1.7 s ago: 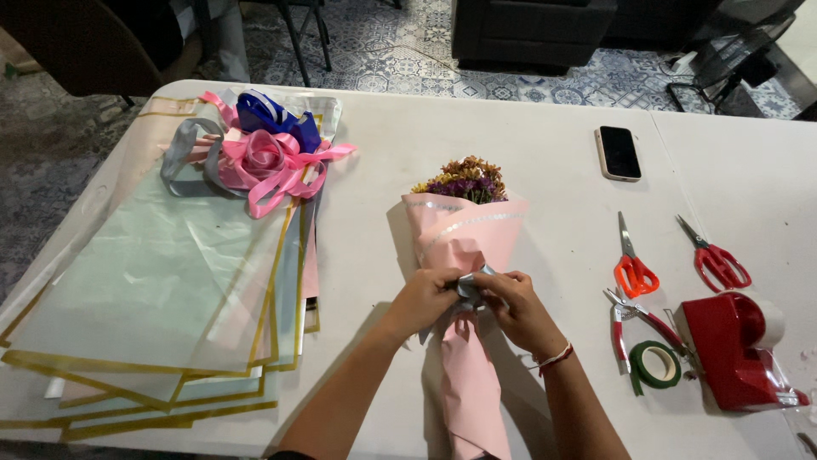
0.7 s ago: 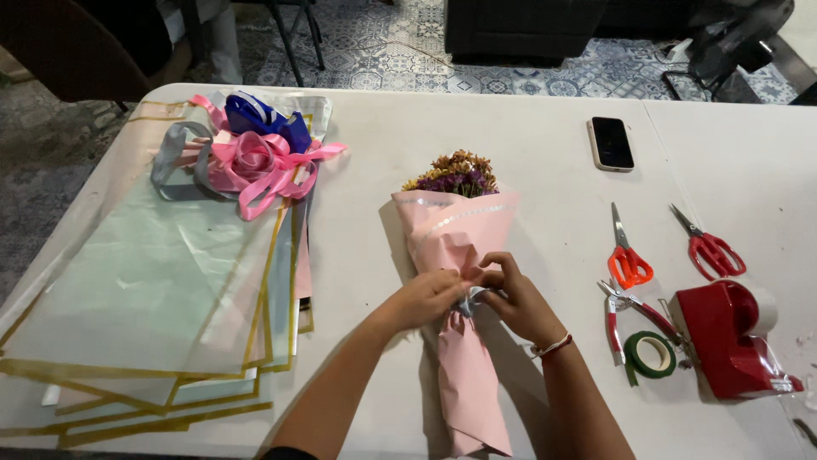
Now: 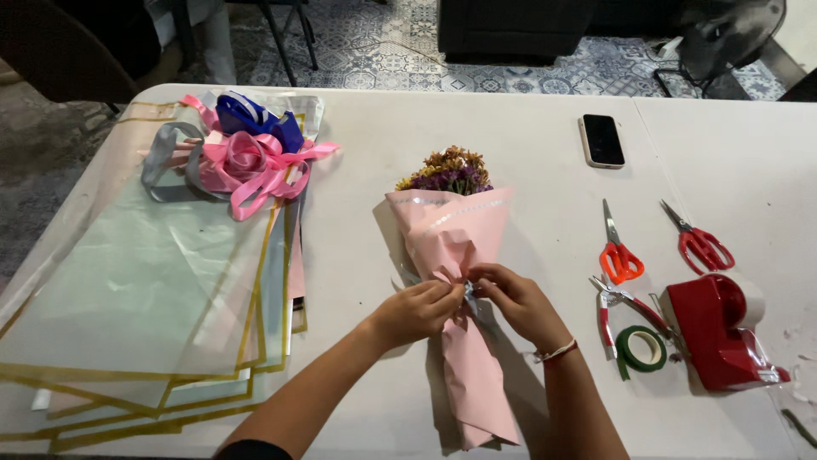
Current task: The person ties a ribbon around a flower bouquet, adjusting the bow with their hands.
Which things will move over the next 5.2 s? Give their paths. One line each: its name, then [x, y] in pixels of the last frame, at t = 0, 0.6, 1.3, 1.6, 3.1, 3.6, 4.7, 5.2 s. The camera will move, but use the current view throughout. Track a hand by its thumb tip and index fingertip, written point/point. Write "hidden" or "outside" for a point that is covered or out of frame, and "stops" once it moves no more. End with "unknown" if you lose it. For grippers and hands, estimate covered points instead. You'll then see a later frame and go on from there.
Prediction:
grey-blue satin ribbon: [468, 291] [468, 292] [475, 292] [475, 298] [459, 308] [464, 305] [481, 307] [477, 310]
left hand: [455, 298]/[455, 297] [439, 299]/[446, 295] [464, 289]/[468, 279] [458, 288]/[478, 280] [458, 372]/[459, 369] [451, 302]/[444, 299] [480, 291]/[474, 294] [485, 292]/[478, 291]
right hand: [482, 284]/[468, 269] [497, 286]/[499, 280] [499, 304]/[500, 296] [502, 328]/[497, 322] [466, 302]/[465, 299] [488, 291]/[488, 282] [486, 300]/[489, 287] [488, 308]/[496, 299]

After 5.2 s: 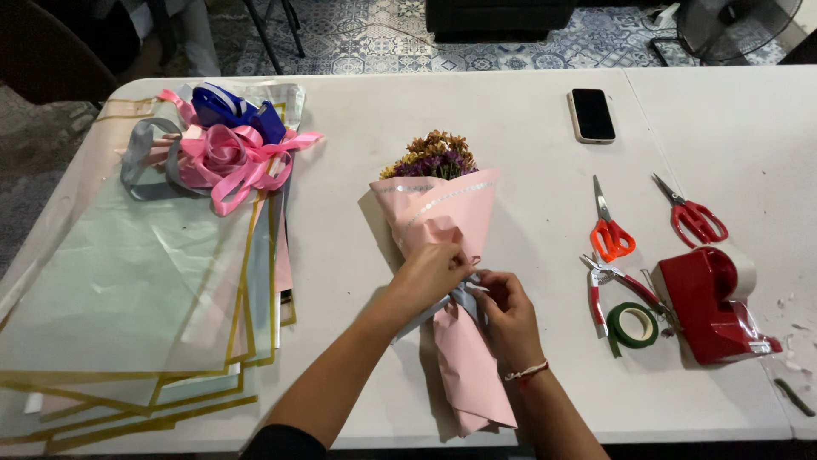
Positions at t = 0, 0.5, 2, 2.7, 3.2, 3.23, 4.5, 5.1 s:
grey-blue satin ribbon: [462, 293] [462, 293] [473, 275] [476, 277] [456, 288] [455, 287] [458, 285] [449, 285]
left hand: [470, 274]/[464, 274] [469, 278]/[461, 279] [465, 284]/[463, 266] [466, 276]/[461, 278] [443, 283]/[440, 278] [438, 286]/[434, 280] [410, 316]/[410, 288] [426, 296]/[418, 289]
right hand: [474, 290]/[481, 281] [476, 286]/[479, 277] [480, 283]/[485, 275] [488, 272]/[480, 276] [475, 277]/[474, 283] [476, 277]/[476, 285] [512, 292]/[516, 268] [490, 276]/[484, 258]

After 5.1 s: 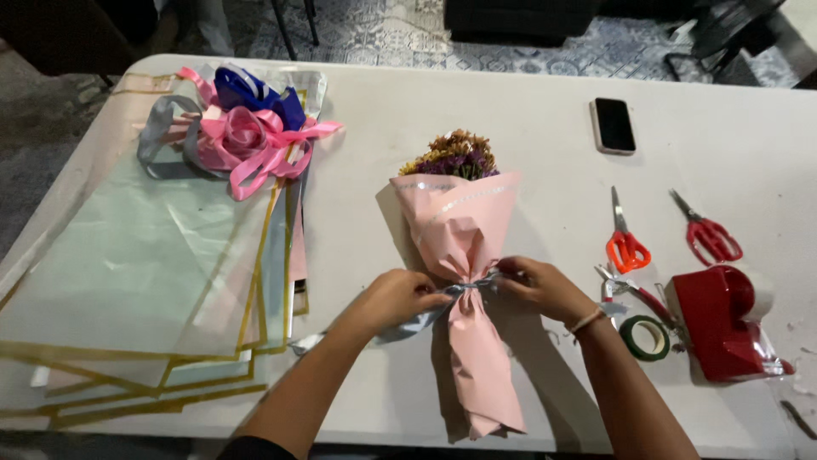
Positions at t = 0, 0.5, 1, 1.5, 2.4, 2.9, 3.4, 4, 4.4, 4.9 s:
grey-blue satin ribbon: [465, 287] [463, 283] [466, 284] [467, 265] [464, 275] [463, 272] [461, 278] [475, 283] [478, 288] [470, 285]
left hand: [442, 297]/[433, 289] [430, 295]/[422, 293] [457, 280]/[456, 282] [459, 267]/[459, 253] [481, 299]/[479, 279] [455, 274]/[469, 260] [449, 275]/[467, 259] [453, 295]/[468, 286] [469, 309]/[461, 305] [448, 322]/[442, 310]
right hand: [506, 281]/[500, 263] [504, 283]/[507, 281] [490, 266]/[496, 284] [478, 276]/[472, 267] [478, 286]/[465, 264] [474, 279]/[482, 259] [470, 282]/[477, 264] [475, 288]/[470, 276] [482, 278]/[479, 274] [487, 277]/[497, 271]

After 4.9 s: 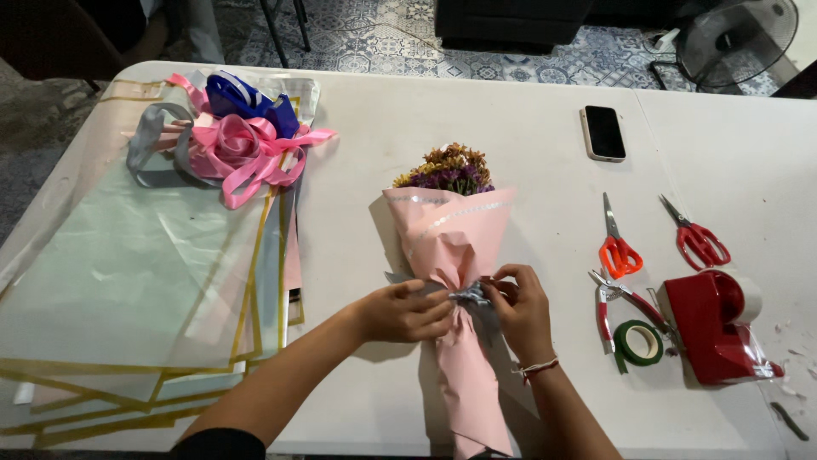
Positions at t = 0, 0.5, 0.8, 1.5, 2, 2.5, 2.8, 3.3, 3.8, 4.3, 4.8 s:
grey-blue satin ribbon: [468, 294] [462, 296] [465, 294] [475, 293] [477, 288] [480, 290] [484, 287] [466, 305] [460, 306] [461, 302] [465, 307]
left hand: [448, 332]/[441, 320] [426, 308]/[428, 320] [444, 317]/[443, 307] [474, 309]/[478, 279] [478, 303]/[482, 261] [467, 294]/[482, 255] [473, 299]/[477, 266] [462, 345]/[472, 334] [459, 299]/[461, 292] [459, 323]/[447, 328] [474, 356]/[451, 381]
right hand: [485, 286]/[494, 280] [509, 286]/[518, 287] [494, 279]/[497, 281] [494, 288]/[495, 283] [487, 307]/[513, 278] [526, 322]/[541, 303] [508, 307]/[512, 281] [476, 298]/[466, 290] stops

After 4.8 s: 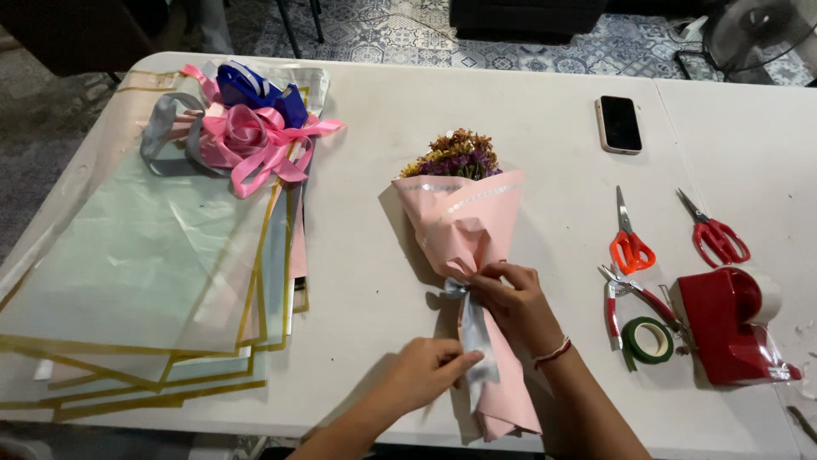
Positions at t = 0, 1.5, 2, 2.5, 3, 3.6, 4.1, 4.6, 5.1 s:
grey-blue satin ribbon: [467, 299] [469, 281] [484, 278] [485, 280] [476, 277] [462, 286] stops
left hand: [475, 348]/[451, 372] [440, 272]/[453, 264] [473, 274]/[474, 274] [472, 275]/[472, 284] [472, 283]/[462, 262] [455, 271]/[453, 258] [450, 268]/[453, 258] [452, 313]/[446, 300] [454, 281]/[459, 272]
right hand: [478, 289]/[472, 281] [497, 277]/[495, 276] [502, 308]/[499, 303] [525, 319]/[524, 319] [517, 288]/[512, 271] [474, 287]/[471, 279] stops

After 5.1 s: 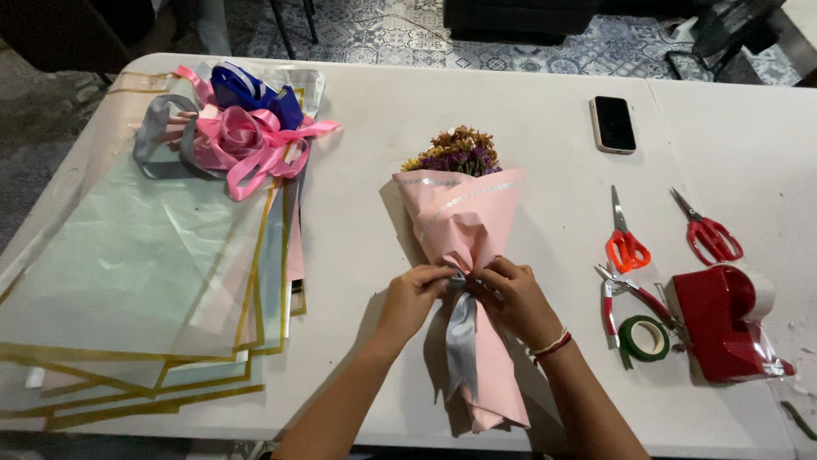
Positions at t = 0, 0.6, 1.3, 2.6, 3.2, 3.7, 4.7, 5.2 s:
grey-blue satin ribbon: [462, 289] [468, 280] [478, 276] [472, 277] [461, 279] [467, 284] [466, 284] [482, 280]
left hand: [452, 281]/[457, 272] [456, 274]/[462, 268] [474, 281]/[472, 270] [462, 275]/[454, 264] [454, 260]/[460, 258] [469, 279]/[471, 271] [461, 269]/[462, 262] [474, 281]/[471, 280]
right hand: [473, 289]/[469, 278] [496, 277]/[505, 277] [498, 282]/[507, 276] [506, 280]/[501, 266] [474, 284]/[471, 272] [478, 280]/[480, 274] [469, 286]/[474, 276] [499, 299]/[502, 296]

